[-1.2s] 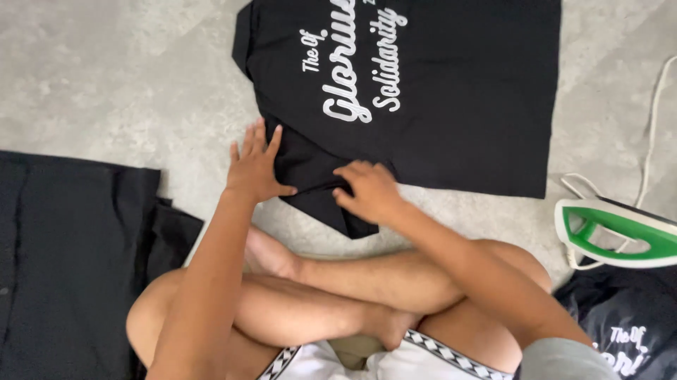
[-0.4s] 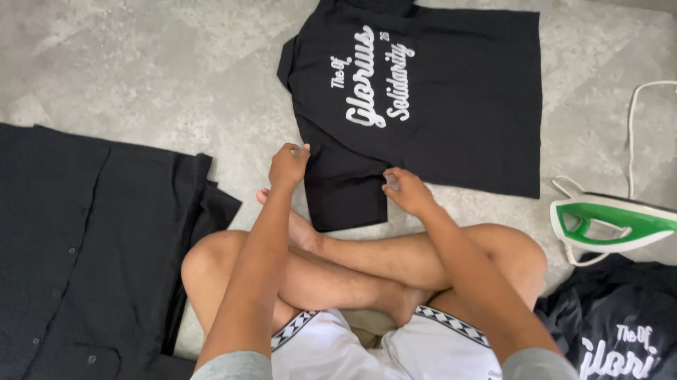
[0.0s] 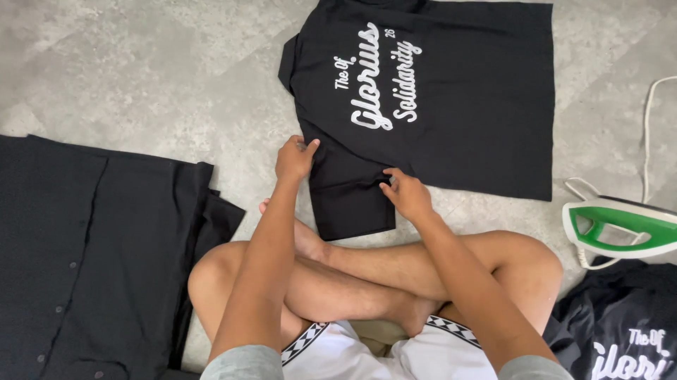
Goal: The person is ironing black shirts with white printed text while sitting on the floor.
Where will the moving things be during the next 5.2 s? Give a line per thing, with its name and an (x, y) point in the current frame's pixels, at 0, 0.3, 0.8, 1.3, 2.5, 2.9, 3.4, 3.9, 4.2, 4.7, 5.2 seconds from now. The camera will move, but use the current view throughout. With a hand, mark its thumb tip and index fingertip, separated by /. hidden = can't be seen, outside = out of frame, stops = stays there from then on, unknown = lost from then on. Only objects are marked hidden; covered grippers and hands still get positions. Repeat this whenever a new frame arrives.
black shirt with white lettering: (420, 106) (417, 105) (416, 108) (415, 107) (402, 100) (417, 104) (420, 109) (419, 112) (421, 114) (424, 116) (422, 107)
left hand: (316, 142)/(304, 144) (304, 147)/(302, 148) (317, 149)/(309, 144) (312, 160)/(307, 142) (306, 158)/(311, 143) (323, 175)/(322, 146) (348, 196)/(349, 176) (320, 182)/(303, 184) (316, 179)/(300, 175) (319, 204)/(305, 177) (408, 192)/(407, 177)
right hand: (383, 186)/(385, 176) (383, 186)/(382, 182) (388, 181)/(387, 178) (390, 175)/(395, 167) (354, 136)/(355, 117) (458, 186)/(492, 166) (410, 207)/(401, 177) (378, 231)/(372, 215) (385, 237)/(377, 216) (396, 229)/(395, 229) (512, 190)/(525, 188)

